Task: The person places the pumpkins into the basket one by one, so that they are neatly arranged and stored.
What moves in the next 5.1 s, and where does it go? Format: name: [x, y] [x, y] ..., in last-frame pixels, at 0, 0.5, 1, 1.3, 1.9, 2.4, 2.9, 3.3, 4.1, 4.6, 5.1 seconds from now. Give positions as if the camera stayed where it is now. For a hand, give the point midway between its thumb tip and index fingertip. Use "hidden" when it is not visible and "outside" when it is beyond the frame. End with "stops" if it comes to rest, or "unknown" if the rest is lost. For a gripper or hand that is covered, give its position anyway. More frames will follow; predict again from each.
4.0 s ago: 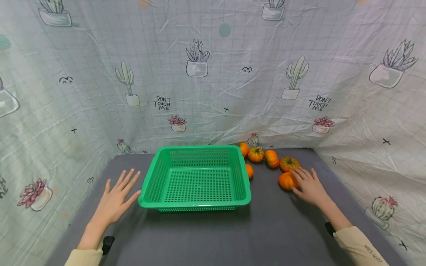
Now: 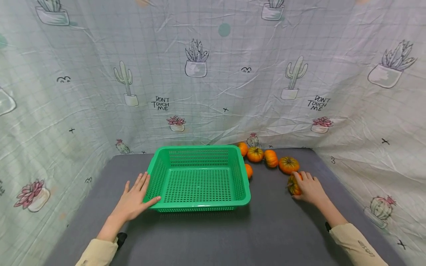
small orange pumpkin: [295, 184] [295, 185] [290, 185] [282, 182] [265, 177] [251, 171] [240, 164] [231, 162] [224, 164] [224, 163] [222, 170]
right hand: [292, 186] [292, 185] [287, 184] [278, 180] [262, 175] [246, 169] [235, 164] [226, 162] [219, 164] [219, 162] [219, 167]

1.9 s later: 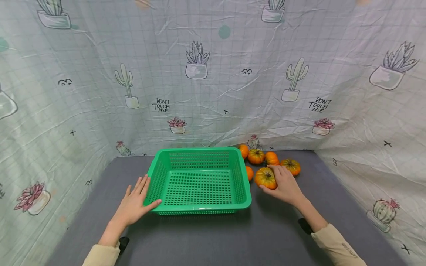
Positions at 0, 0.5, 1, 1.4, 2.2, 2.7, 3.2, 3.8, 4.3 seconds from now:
small orange pumpkin: [266, 179] [252, 173] [241, 166] [232, 164] [225, 166] [224, 165] [223, 172] stops
right hand: [263, 177] [247, 171] [236, 166] [226, 164] [220, 166] [219, 165] [219, 169] [223, 168] [240, 171]

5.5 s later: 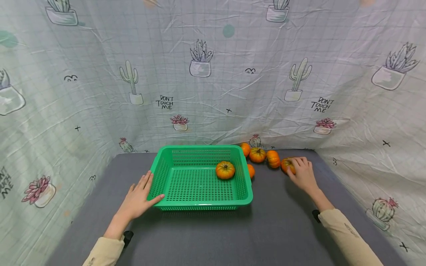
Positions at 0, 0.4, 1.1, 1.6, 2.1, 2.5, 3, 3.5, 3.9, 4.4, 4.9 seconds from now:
small orange-green pumpkin: [290, 166] [290, 166] [290, 166] [289, 165] [289, 165] [289, 166] [290, 166] [292, 170] [292, 171] [284, 172] [277, 174]
right hand: [287, 165] [290, 162] [292, 157] [289, 160] [287, 163] [287, 165] [288, 165] [290, 168] [288, 169] [280, 171] [272, 173]

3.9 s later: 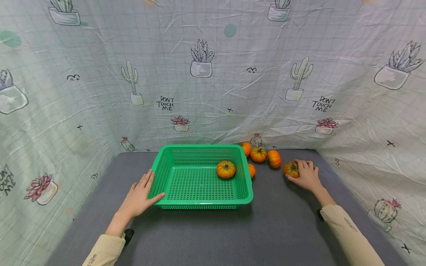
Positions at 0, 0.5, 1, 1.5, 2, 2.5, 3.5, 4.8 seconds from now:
small orange-green pumpkin: [292, 171] [284, 172] [277, 173] [266, 174] [257, 173] [249, 174] [230, 183] [227, 189]
right hand: [289, 169] [281, 171] [273, 172] [262, 174] [252, 173] [243, 173] [224, 183] [224, 185]

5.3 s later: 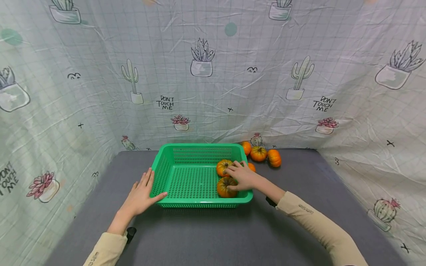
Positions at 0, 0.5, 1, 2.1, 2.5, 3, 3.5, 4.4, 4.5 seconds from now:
right hand: [224, 182] [232, 177] [244, 174] [271, 164] [269, 161] [268, 161] [269, 159] [275, 162] [274, 162]

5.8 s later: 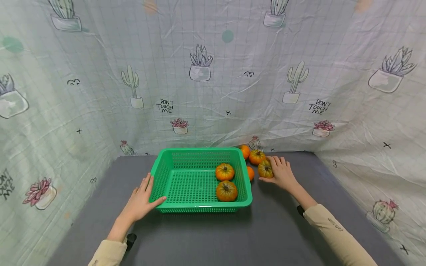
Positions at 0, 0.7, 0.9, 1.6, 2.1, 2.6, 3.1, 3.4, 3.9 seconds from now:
small orange pumpkin: [266, 169] [248, 166] [240, 164] [215, 155] [204, 149] [203, 152] [203, 162] [204, 166] [206, 168]
right hand: [261, 169] [242, 166] [235, 164] [210, 154] [199, 148] [198, 150] [197, 161] [199, 166] [200, 167]

